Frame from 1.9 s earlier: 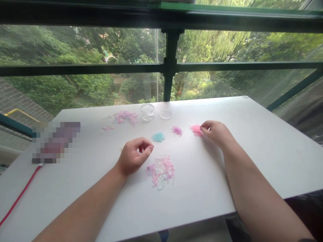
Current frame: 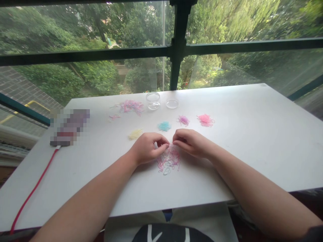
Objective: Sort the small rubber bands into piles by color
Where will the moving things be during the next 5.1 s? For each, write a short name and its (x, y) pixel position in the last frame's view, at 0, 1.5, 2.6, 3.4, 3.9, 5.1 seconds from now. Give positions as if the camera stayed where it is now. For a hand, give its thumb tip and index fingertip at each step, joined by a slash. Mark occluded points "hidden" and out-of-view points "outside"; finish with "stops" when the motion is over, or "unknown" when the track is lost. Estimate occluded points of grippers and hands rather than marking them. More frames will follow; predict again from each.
pink rubber band: (171, 144) (174, 135) (186, 126) (207, 120) hidden hidden
left hand: (166, 146)/(169, 147) (165, 144)/(167, 146) (165, 144)/(165, 148) (164, 144)/(164, 147) (163, 143)/(164, 142) (165, 144)/(168, 145)
right hand: (176, 143)/(176, 146) (181, 137)/(180, 139) (189, 127)/(188, 130) (212, 121)/(209, 122) (215, 112)/(210, 115) (174, 144)/(174, 146)

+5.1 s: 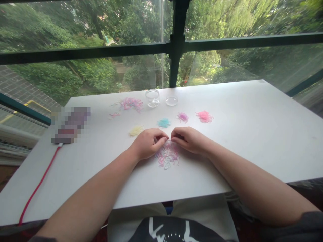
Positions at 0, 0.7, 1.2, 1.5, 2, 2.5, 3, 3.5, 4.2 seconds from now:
purple rubber band: (170, 140) (170, 140) (172, 136) (173, 134) (190, 114) (183, 117) hidden hidden hidden
left hand: (165, 140)/(169, 141) (166, 145)/(167, 145) (165, 143)/(166, 144) (165, 143)/(166, 144) (163, 143)/(165, 143) (166, 144)/(169, 146) (165, 143)/(167, 143) (166, 143)/(167, 143) (170, 145)/(169, 135)
right hand: (174, 140)/(173, 141) (175, 139)/(176, 141) (177, 137)/(178, 138) (178, 134)/(178, 135) (195, 117)/(194, 118) (187, 117)/(187, 120) (183, 126)/(185, 130) (172, 142)/(175, 144) (175, 139)/(174, 141)

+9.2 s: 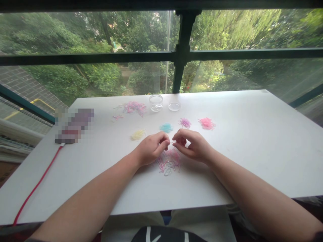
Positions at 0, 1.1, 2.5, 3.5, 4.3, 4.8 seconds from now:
purple rubber band: (171, 141) (173, 143) (173, 145) (175, 142) (172, 143) (178, 137)
left hand: (170, 142)/(168, 146) (169, 142)/(168, 146) (170, 148)/(170, 150) (167, 148)/(167, 150) stops
right hand: (176, 144)/(176, 144) (177, 144)/(178, 146) (174, 143)/(178, 148) (179, 141)/(182, 144) (177, 146)/(174, 144) (181, 139)/(181, 140)

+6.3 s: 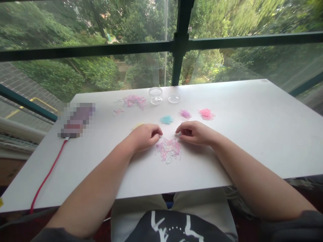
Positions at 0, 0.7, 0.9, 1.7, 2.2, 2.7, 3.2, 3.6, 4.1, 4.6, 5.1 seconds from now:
yellow rubber band: hidden hidden hidden hidden hidden (170, 141) (170, 141) (170, 139) (169, 138) (165, 136) (140, 125)
left hand: (157, 136)/(162, 137) (162, 142)/(163, 142) (163, 140)/(164, 139) (162, 136)/(162, 138) (163, 137)/(163, 139) (163, 142)/(168, 142) (166, 142)/(168, 143) (165, 140)/(167, 141) (164, 139)/(166, 140) (162, 137)/(163, 139) (136, 126)/(136, 127)
right hand: (182, 137)/(178, 135) (178, 143)/(177, 144) (179, 141)/(176, 140) (173, 158)/(174, 161) (173, 151)/(172, 153) (174, 141)/(175, 143) (173, 141)/(174, 143) (176, 140)/(174, 141) (177, 140)/(175, 141) stops

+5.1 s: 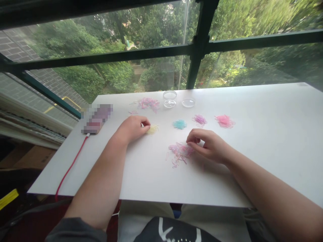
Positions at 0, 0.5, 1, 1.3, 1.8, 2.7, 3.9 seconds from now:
left hand: (149, 128)/(149, 129) (152, 127)/(156, 122) (157, 128)/(158, 128) (159, 127)/(160, 126) (180, 149)/(181, 146) (177, 149)/(179, 149) (181, 147)/(181, 148)
right hand: (192, 145)/(191, 147) (192, 144)/(190, 147) (191, 154)/(186, 152) (189, 151)/(186, 152) (191, 144)/(189, 146) (188, 154)/(183, 155) (186, 145)/(185, 147)

